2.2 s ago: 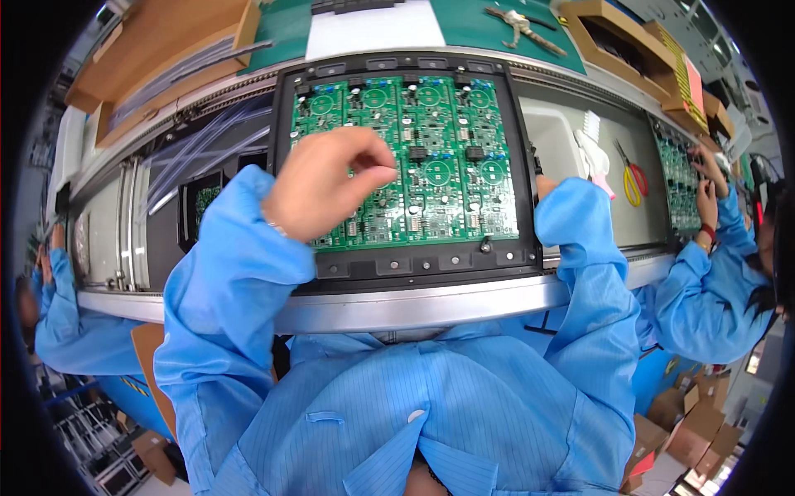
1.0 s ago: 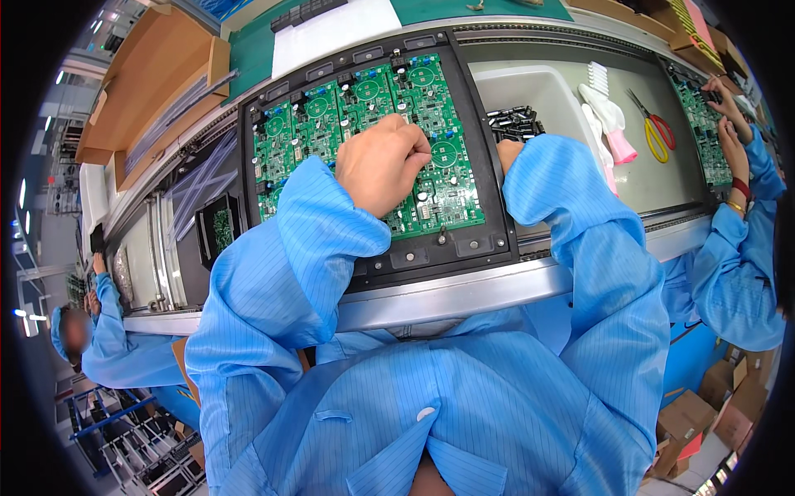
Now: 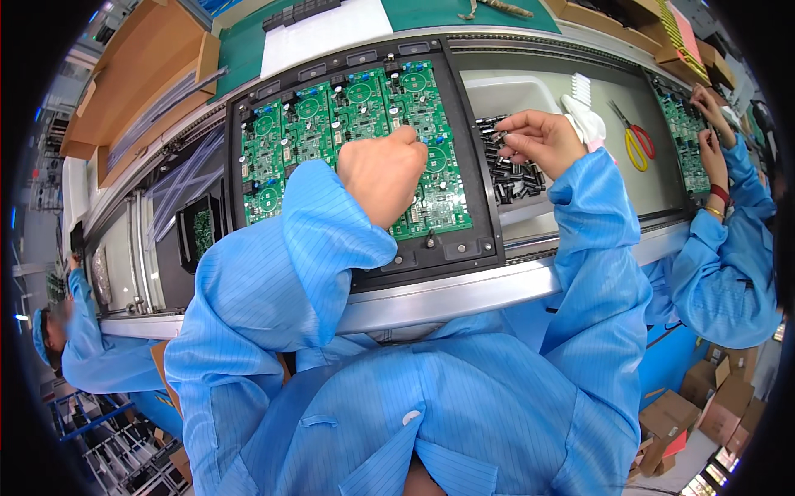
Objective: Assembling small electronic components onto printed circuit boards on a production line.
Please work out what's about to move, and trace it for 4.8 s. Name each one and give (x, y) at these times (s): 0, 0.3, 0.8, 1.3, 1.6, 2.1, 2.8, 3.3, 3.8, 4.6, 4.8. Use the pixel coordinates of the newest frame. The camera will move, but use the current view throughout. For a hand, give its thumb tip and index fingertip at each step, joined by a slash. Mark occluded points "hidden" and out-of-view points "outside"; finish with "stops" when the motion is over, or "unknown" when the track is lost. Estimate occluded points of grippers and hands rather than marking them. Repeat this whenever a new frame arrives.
black cylindrical capacitor: (499, 135) (490, 138) (427, 155) (414, 163) (415, 163) (415, 163) (405, 160) stops
black cylindrical capacitor: hidden hidden hidden hidden hidden hidden hidden hidden hidden (440, 124) (386, 147)
small green component: hidden hidden hidden hidden (212, 230) (210, 203) (351, 183) (370, 172) hidden hidden hidden
left hand: (412, 164)/(412, 161) (353, 166)/(355, 142) (213, 242)/(212, 237) (211, 240)/(212, 233) (208, 237)/(206, 228) (205, 212)/(206, 201) (336, 191)/(337, 186) (354, 172)/(355, 170) (353, 178)/(355, 171) (211, 241)/(213, 236) (212, 241)/(214, 238)
right hand: (511, 144)/(501, 131) (504, 147)/(495, 131) (453, 158)/(445, 149) (446, 158)/(431, 155) (448, 155)/(434, 155) (448, 157)/(434, 155) (522, 167)/(520, 158) (501, 178)/(508, 173) (497, 161)/(497, 149) (473, 139)/(468, 121) (435, 153)/(426, 134)

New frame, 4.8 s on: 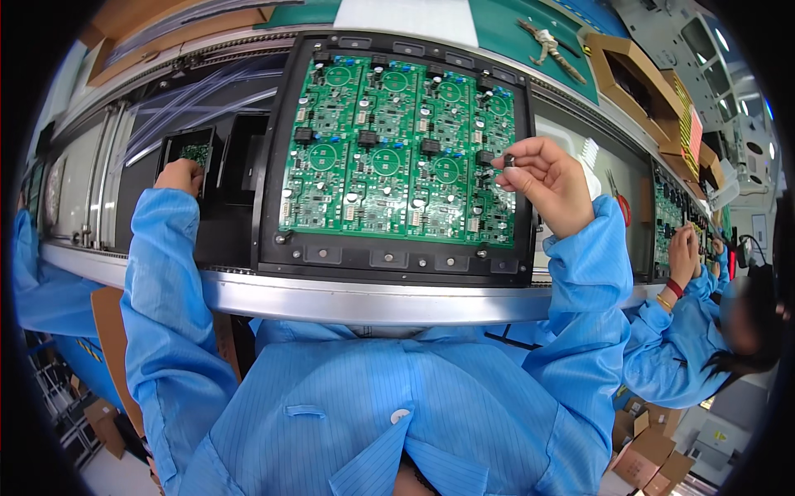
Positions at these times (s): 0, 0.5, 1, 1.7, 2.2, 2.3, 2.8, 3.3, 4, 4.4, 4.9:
black cylindrical capacitor: (508, 161) (437, 163) stops
black cylindrical capacitor: hidden hidden hidden hidden hidden hidden hidden hidden (524, 163) (408, 163) (379, 154)
small green component: hidden hidden hidden (276, 131) (379, 159) (377, 158) hidden hidden hidden hidden hidden
left hand: (190, 184)/(193, 182) (194, 179)/(196, 175) (191, 174)/(194, 168) (264, 141)/(264, 135) (361, 159)/(366, 157) (360, 155)/(364, 152) (358, 159)/(360, 157) (371, 155)/(373, 155) (184, 184)/(186, 177) (188, 181)/(190, 178) (187, 173)/(187, 171)
right hand: (507, 176)/(504, 157) (462, 169)/(453, 163) (460, 170)/(447, 161) (452, 168)/(449, 163) (553, 188)/(551, 185) (532, 211)/(531, 206) (521, 210)/(523, 205) (535, 197)/(533, 186) (528, 179)/(527, 155) (428, 168)/(419, 154) (401, 152)/(389, 148)

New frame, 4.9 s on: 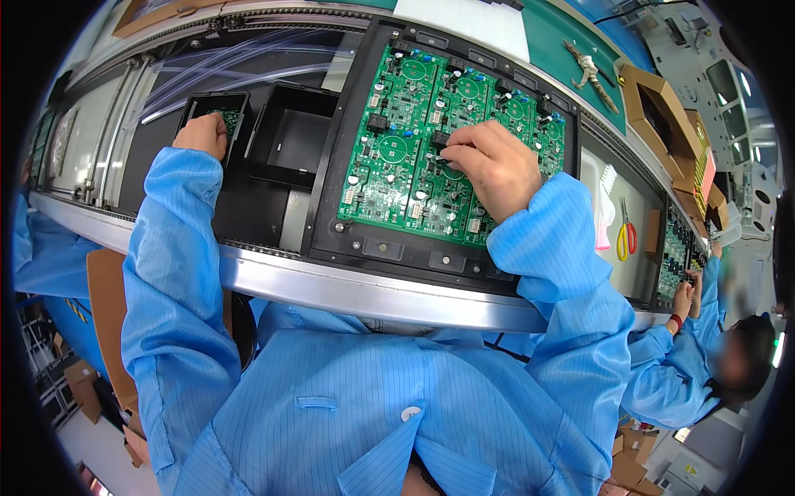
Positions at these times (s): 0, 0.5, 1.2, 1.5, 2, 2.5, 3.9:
black cylindrical capacitor: hidden hidden hidden hidden hidden (590, 198) (396, 142)
small green component: hidden (221, 124) (378, 146) (379, 145) hidden hidden hidden
left hand: (213, 139)/(213, 137) (211, 130)/(215, 122) (364, 148)/(364, 145) (358, 146)/(364, 143) (364, 146)/(367, 145) (368, 153)/(370, 149) (342, 158)/(341, 152)
right hand: (460, 158)/(452, 153) (449, 157)/(437, 149) (563, 206)/(565, 204) (550, 215)/(551, 212) (545, 243)/(544, 237) (590, 207)/(589, 193) (418, 147)/(407, 139)

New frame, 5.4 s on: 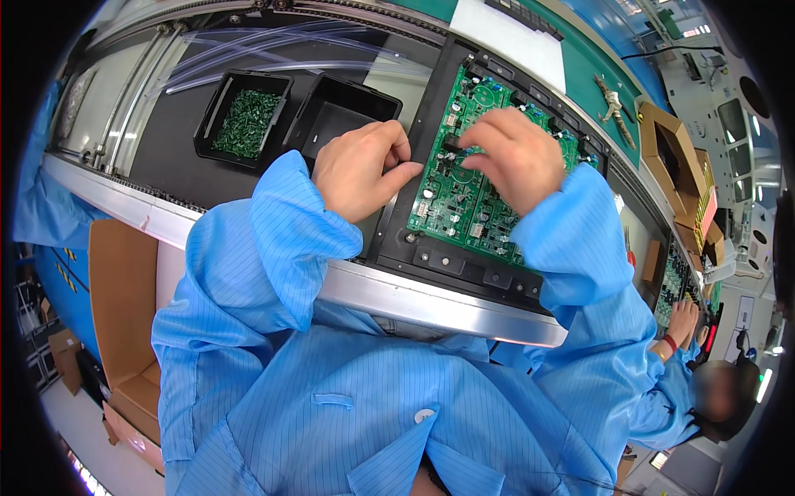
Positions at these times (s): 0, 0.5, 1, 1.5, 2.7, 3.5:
left hand: (406, 171)/(394, 165) (400, 168)/(371, 174) (392, 167)/(364, 176) (386, 164)/(361, 175) (393, 163)/(369, 164) (381, 174)/(372, 166)
right hand: (474, 159)/(473, 149) (557, 280)/(565, 269) (532, 296)/(551, 283) (505, 324)/(524, 308) (365, 277)/(363, 269) (298, 242)/(297, 224)

